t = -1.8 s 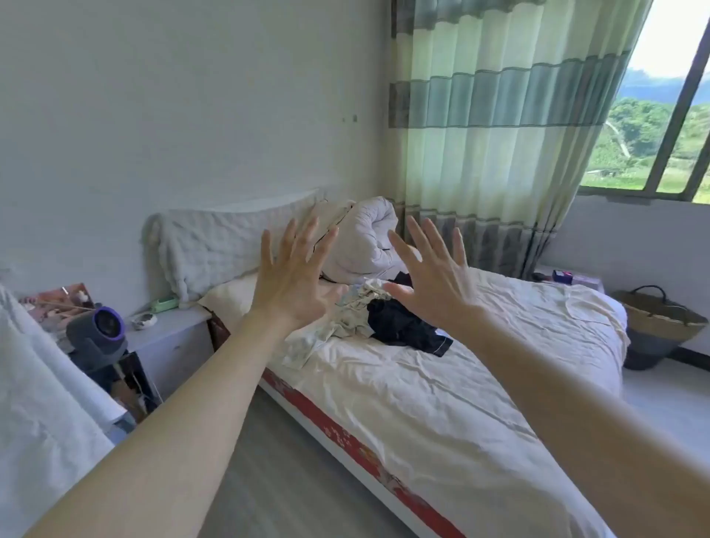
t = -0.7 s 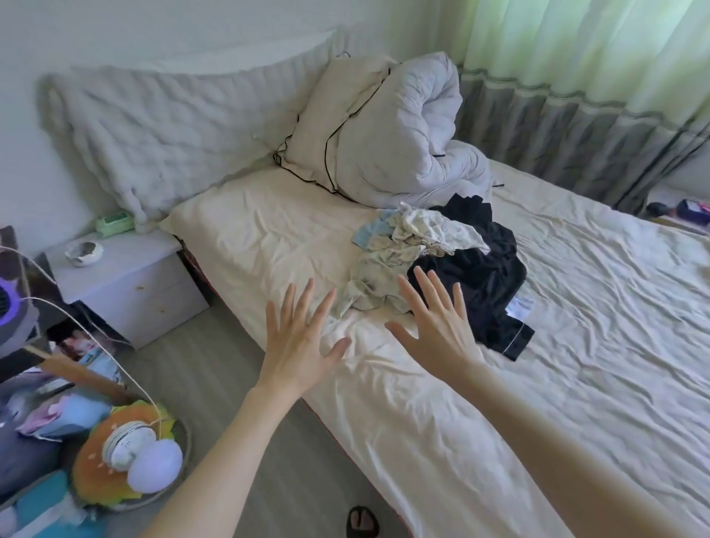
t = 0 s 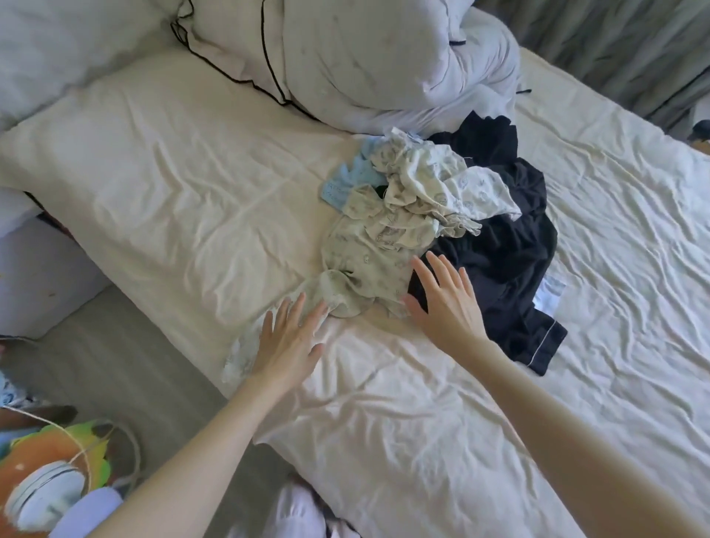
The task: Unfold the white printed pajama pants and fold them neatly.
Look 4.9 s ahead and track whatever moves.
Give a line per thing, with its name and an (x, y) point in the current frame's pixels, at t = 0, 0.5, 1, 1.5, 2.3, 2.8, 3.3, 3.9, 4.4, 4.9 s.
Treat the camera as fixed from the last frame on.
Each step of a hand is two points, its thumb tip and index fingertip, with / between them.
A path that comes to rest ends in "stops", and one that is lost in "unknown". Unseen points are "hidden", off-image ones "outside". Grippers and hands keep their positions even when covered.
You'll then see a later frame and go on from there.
white printed pajama shirt: (442, 186) (436, 172) (437, 169) (406, 250) (377, 306) (366, 308) (368, 305) (377, 305) (380, 335) (366, 334)
left hand: (320, 335)/(320, 293) (354, 271)/(354, 243) (385, 229)/(394, 171) (375, 345)/(378, 338) (347, 300)/(355, 298) (350, 279)/(349, 266) (349, 283)/(350, 258) (388, 359)/(399, 341) (345, 304)/(360, 268) (306, 309)/(309, 300)
right hand: (405, 293)/(416, 255) (412, 201)/(428, 183) (421, 206)/(422, 216) (409, 329)/(406, 335) (406, 309)/(403, 315) (404, 318)/(405, 310) (380, 266)/(377, 268) (480, 325)/(472, 329) (413, 299)/(415, 282) (393, 300)/(393, 292)

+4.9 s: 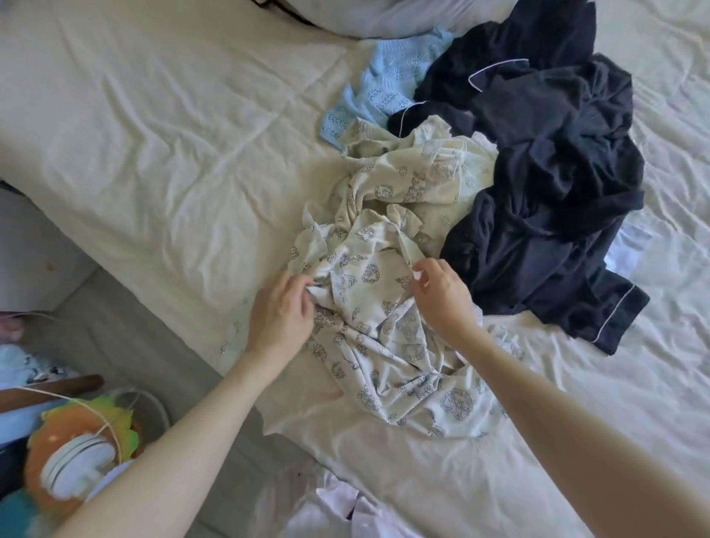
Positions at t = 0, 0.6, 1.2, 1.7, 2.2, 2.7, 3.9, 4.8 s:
white printed pajama shirt: (383, 322) (393, 327) (433, 320) (423, 372) (356, 165) (302, 197) (314, 269) (298, 271)
left hand: (302, 293)/(306, 280) (351, 246)/(351, 244) (527, 387)/(476, 320) (367, 157)/(392, 252) unknown
right hand: (418, 275)/(417, 262) (373, 311)/(383, 285) (503, 239)/(493, 270) (453, 201)/(468, 99) unknown

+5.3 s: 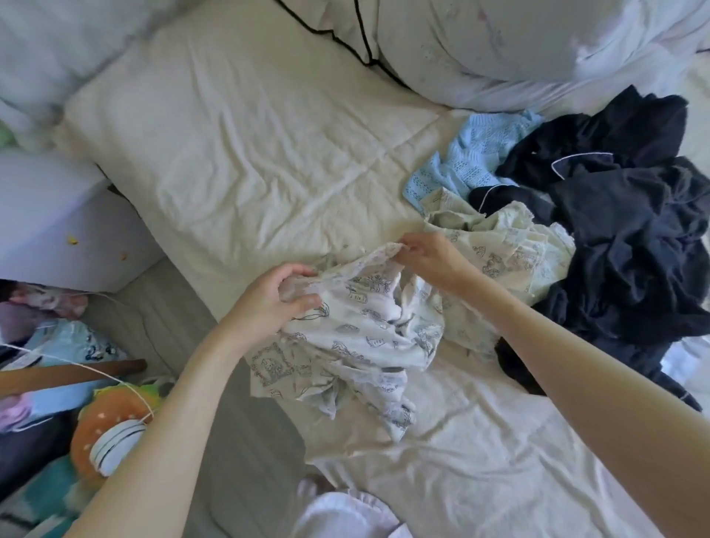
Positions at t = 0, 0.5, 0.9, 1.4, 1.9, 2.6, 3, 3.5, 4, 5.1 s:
white printed pajama shirt: (355, 327) (386, 383) outside (485, 518) (461, 477) outside outside outside hidden outside
left hand: (325, 295)/(319, 275) (324, 255)/(329, 259) unknown
right hand: (396, 250)/(400, 258) (532, 174)/(571, 229) unknown

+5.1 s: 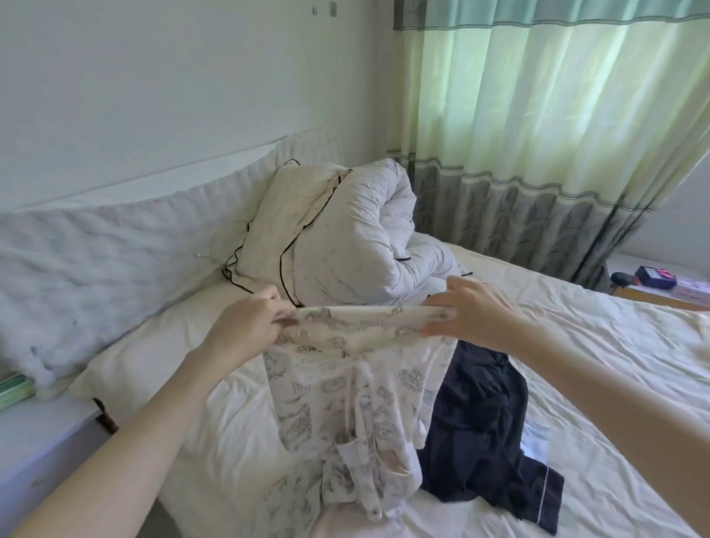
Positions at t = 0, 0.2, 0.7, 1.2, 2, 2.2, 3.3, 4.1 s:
white printed pajama shirt: (361, 394) (365, 366) (352, 377) (353, 383) (363, 377) (361, 405) outside (308, 424)
left hand: (291, 320)/(292, 319) (266, 265)/(293, 264) (284, 282)/(283, 281) (279, 308)/(284, 303) (252, 246)/(259, 236) (265, 313)/(259, 331) (86, 440)/(49, 470) (267, 348)/(261, 351)
right hand: (417, 328)/(418, 313) (444, 255)/(445, 262) (440, 273)/(444, 278) (438, 271)/(432, 282) (448, 242)/(467, 257) (443, 279)/(457, 294) (402, 411)/(463, 453) (337, 341)/(351, 346)

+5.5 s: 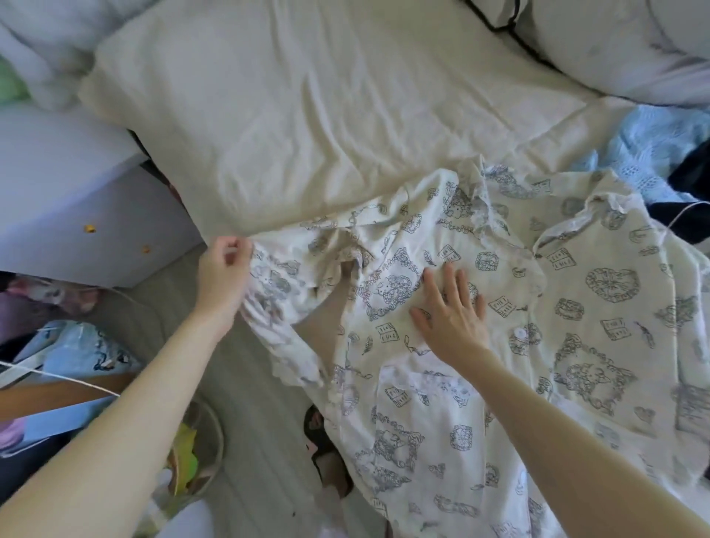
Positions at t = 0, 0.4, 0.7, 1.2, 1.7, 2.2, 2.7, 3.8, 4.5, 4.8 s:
white printed pajama shirt: (510, 349) (502, 342) (526, 360) (514, 363) (531, 368) (519, 363) (525, 370) (508, 329) (505, 358) (518, 380)
left hand: (248, 236)/(250, 243) (238, 192)/(237, 196) (463, 254)/(470, 227) (401, 378)/(395, 325) (615, 453)/(599, 412) (491, 423)/(514, 381) (398, 335)/(399, 318) (370, 287)/(349, 284) (336, 424)/(326, 418) (422, 427)/(423, 388)
right hand: (414, 305)/(427, 268) (377, 295)/(386, 261) (500, 303)/(489, 291) (477, 367)/(475, 345) (685, 426)/(591, 407) (617, 397)/(613, 399) (600, 358)/(625, 345) (430, 196)/(436, 186) (509, 398)/(519, 362) (659, 468)/(651, 450)

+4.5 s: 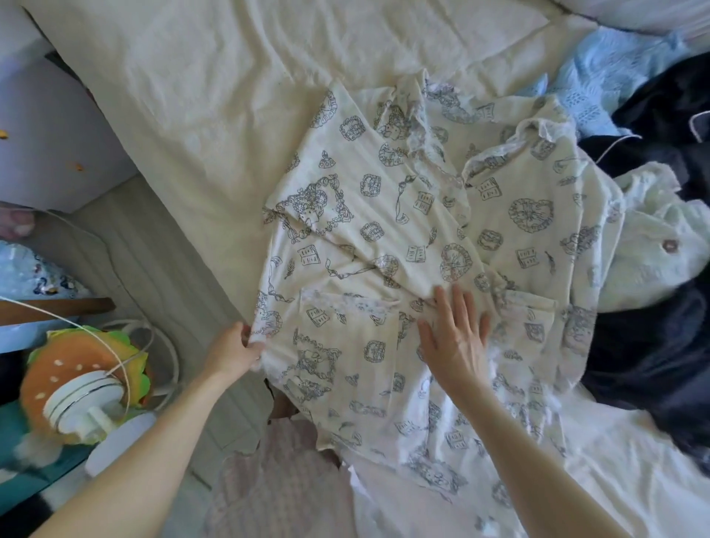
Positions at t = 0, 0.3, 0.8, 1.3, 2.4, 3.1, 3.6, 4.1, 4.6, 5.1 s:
white printed pajama shirt: (427, 283) (430, 301) (440, 297) (492, 314) (414, 284) (421, 277) (437, 278) (440, 271) (433, 277) (417, 279)
left hand: (263, 340)/(255, 335) (335, 339)/(341, 305) (427, 371)/(447, 337) (647, 281)/(642, 299) (409, 244)/(409, 223) (464, 198)/(472, 206) (528, 205)/(509, 208) (506, 310)/(479, 291) (405, 242)/(402, 242) (357, 318)/(343, 307)
right hand: (423, 318)/(439, 287) (538, 375)/(537, 361) (581, 422)/(582, 439) (695, 323)/(670, 316) (513, 296)/(493, 300) (510, 296)/(520, 290) (548, 286)/(543, 287) (542, 312)/(531, 311) (553, 308)/(552, 317) (462, 330)/(459, 336)

